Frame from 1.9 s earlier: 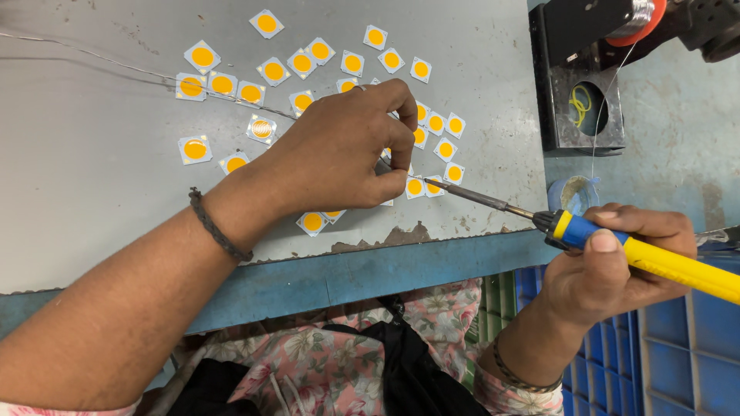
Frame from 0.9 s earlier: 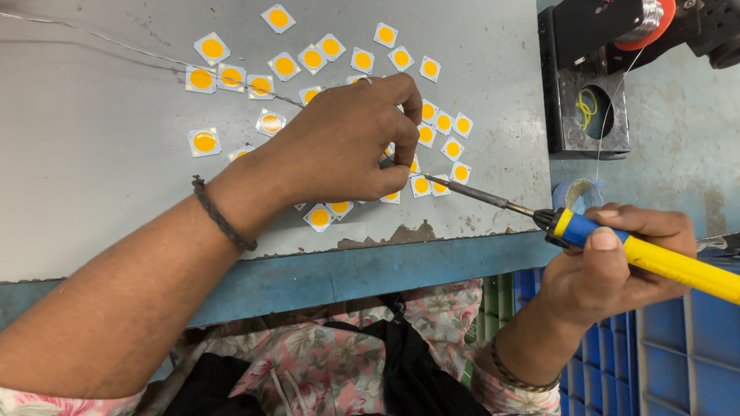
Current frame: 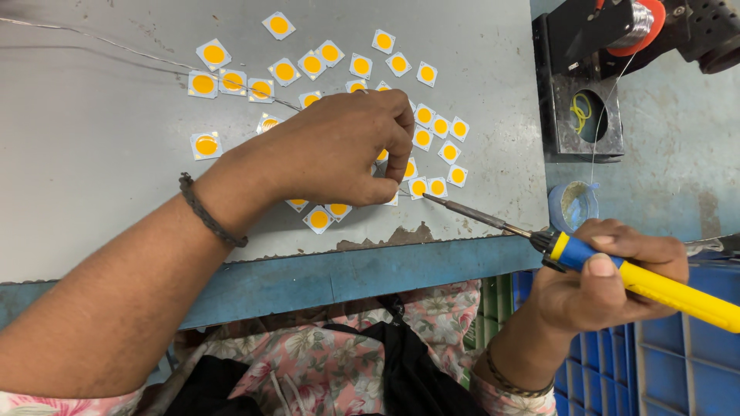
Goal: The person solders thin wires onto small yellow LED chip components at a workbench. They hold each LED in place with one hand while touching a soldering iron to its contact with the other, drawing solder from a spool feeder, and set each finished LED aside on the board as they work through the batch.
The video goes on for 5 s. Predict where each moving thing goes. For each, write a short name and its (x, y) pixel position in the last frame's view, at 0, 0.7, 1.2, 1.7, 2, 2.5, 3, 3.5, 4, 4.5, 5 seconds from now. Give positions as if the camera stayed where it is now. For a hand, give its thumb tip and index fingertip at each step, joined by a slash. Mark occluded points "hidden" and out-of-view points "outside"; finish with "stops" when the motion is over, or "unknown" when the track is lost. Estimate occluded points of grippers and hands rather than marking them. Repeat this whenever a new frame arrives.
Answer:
yellow and blue soldering iron: (583, 255) (587, 255) (583, 258) (577, 249) (577, 250) (577, 213) (570, 212) (569, 201) (583, 200) (551, 191) (562, 205)
length of silver solder wire: (210, 73) (205, 69) (203, 68) (202, 73) (203, 75) (200, 75) (201, 66) (202, 62) (199, 49) stops
left hand: (387, 190)/(382, 186) (385, 190)/(381, 186) (385, 190)/(382, 187) (389, 190)/(387, 189) (393, 187)/(388, 183) (389, 165)/(381, 156) (387, 160)/(376, 153) (386, 153)/(381, 148) (383, 138)/(379, 133) (367, 142)/(361, 136) (373, 149)/(367, 145)
right hand: (612, 255)/(630, 249) (618, 256)/(629, 254) (612, 259)/(628, 254) (605, 248)/(617, 247) (606, 251)/(619, 246) (599, 216)/(598, 210) (593, 209)/(593, 204) (588, 200)/(590, 198) (605, 202)/(606, 194) (568, 191)/(572, 186) (583, 201)/(582, 198)

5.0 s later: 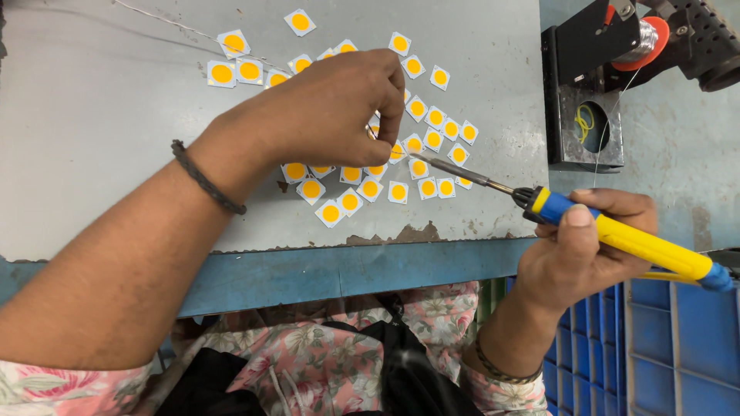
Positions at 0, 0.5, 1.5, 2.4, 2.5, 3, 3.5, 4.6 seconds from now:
yellow and blue soldering iron: (564, 211) (572, 213) (571, 230) (525, 193) (525, 193) (532, 185) (526, 183) (524, 184)
length of silver solder wire: (217, 40) (218, 43) (220, 69) (168, 16) (167, 16) (166, 25) (164, 26) (164, 20)
left hand: (381, 149)/(375, 145) (390, 148)/(385, 142) (397, 175)/(391, 171) (356, 145)/(358, 139) (358, 145)/(358, 139) (360, 128)/(351, 122) (360, 138)/(352, 127) (360, 136)/(353, 126)
right hand: (585, 209)/(583, 206) (594, 213)/(599, 204) (594, 232)/(605, 229) (539, 189)/(545, 185) (537, 189)/(543, 186) (547, 180)/(550, 180) (540, 178)/(545, 175) (537, 179)/(544, 177)

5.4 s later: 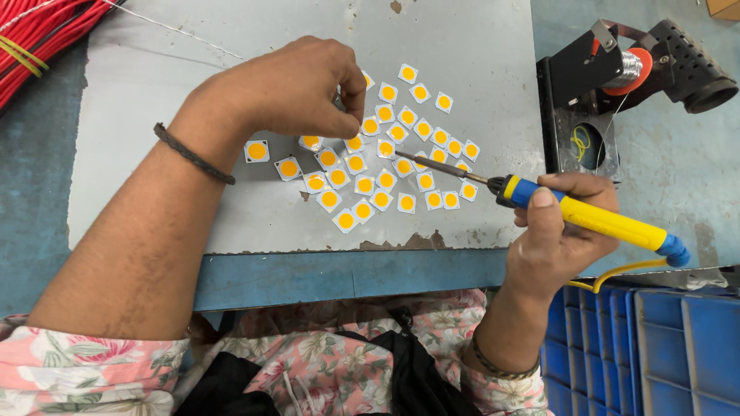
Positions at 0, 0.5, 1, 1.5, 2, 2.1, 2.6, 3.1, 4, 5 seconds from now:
yellow and blue soldering iron: (533, 195) (518, 176) (513, 175) (531, 182) (532, 210) (529, 209) (524, 208) (539, 210) (562, 209) (569, 224)
length of silver solder wire: (199, 39) (204, 42) (205, 42) (203, 37) (210, 58) (209, 58) (211, 59) (211, 59) (215, 69) (164, 76)
left hand: (348, 130)/(345, 120) (355, 137)/(352, 130) (355, 136)/(352, 128) (358, 126)/(354, 116) (357, 160)/(353, 158) (357, 160)/(351, 158) (356, 160)/(348, 158) (364, 149)/(356, 142) (371, 149)/(360, 144) (375, 170)/(364, 163)
right hand: (545, 189)/(551, 188) (526, 169)/(533, 170) (521, 168)/(532, 164) (544, 177)/(549, 178) (547, 207)/(552, 206) (543, 206)/(549, 204) (536, 205)/(546, 198) (553, 205)/(561, 204) (576, 202)/(578, 203) (588, 220)/(586, 221)

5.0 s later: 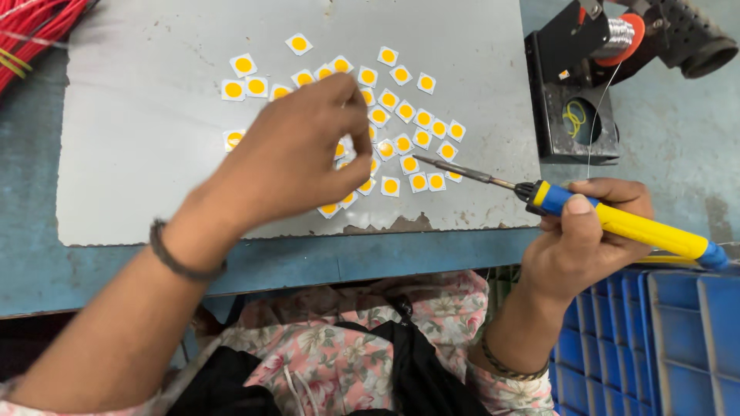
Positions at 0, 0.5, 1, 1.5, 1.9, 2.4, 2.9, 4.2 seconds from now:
yellow and blue soldering iron: (564, 202) (545, 207) (549, 206) (538, 205) (537, 205) (553, 214) (561, 222) (493, 175)
length of silver solder wire: (145, 72) (193, 108) (191, 105) (191, 107) (190, 108) (193, 103) (197, 116) (169, 82)
left hand: (361, 156)/(351, 150) (360, 185)/(354, 180) (360, 187)/(352, 185) (363, 187)/(356, 185) (365, 181)/(362, 177) (361, 167)/(352, 160) (375, 195)/(372, 188) (333, 94)/(330, 97)
right hand: (582, 196)/(582, 198) (560, 203)/(569, 202) (566, 200)/(576, 200) (552, 200)/(566, 196) (551, 200)/(559, 199) (572, 206)/(578, 203) (581, 218)/(591, 211) (492, 192)/(510, 166)

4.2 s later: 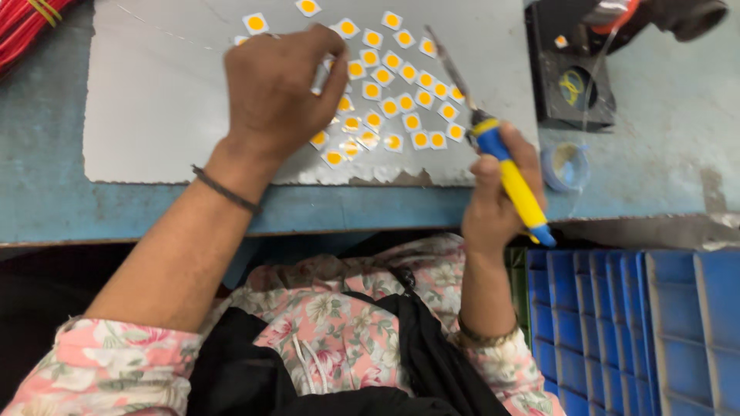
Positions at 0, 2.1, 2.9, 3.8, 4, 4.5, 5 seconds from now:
yellow and blue soldering iron: (493, 141) (499, 132) outside (602, 120) (587, 123) (575, 140) (560, 137)
length of silver solder wire: (185, 40) outside outside (166, 32) (211, 44) (215, 57) (212, 56)
left hand: (339, 59)/(336, 60) outside/(306, 4) (296, 27)/(294, 16) (394, 91)/(385, 82) (382, 106)/(372, 99) (383, 104)/(380, 99) (388, 105)/(384, 99)
right hand: (491, 156)/(509, 133) (483, 146)/(511, 119) (602, 9)/outside (651, 115)/(625, 115) (625, 117)/(596, 118) (610, 130)/(584, 141) (592, 121)/(575, 134)

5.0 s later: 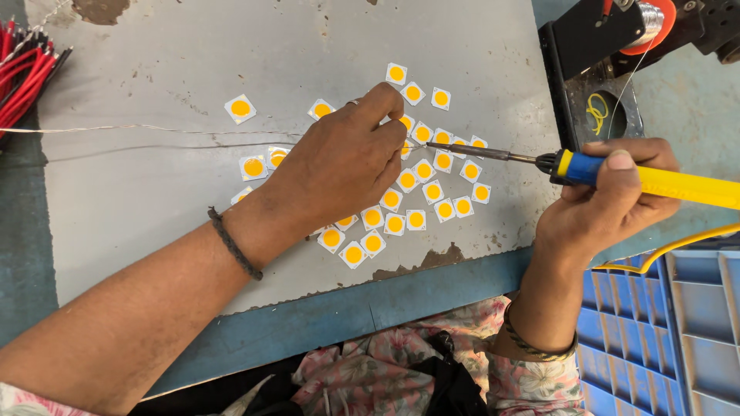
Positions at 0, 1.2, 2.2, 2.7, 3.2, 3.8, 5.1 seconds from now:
yellow and blue soldering iron: (587, 170) (572, 169) (553, 168) (549, 167) (549, 164) (535, 152) (520, 135)
length of silver solder wire: (191, 132) (180, 118) (170, 98) (168, 97) (167, 94) (164, 89) (114, 103)
left hand: (395, 154)/(389, 146) (384, 148)/(376, 147) (370, 150)/(360, 146) (366, 145)/(359, 142) (366, 137)/(359, 133) (363, 122)/(357, 123) (308, 93)/(300, 93)
right hand: (625, 155)/(603, 164) (605, 158)/(584, 163) (583, 159)/(561, 158) (576, 159)/(556, 156) (580, 158)/(557, 152) (558, 147)/(541, 142) (542, 128)/(533, 120)

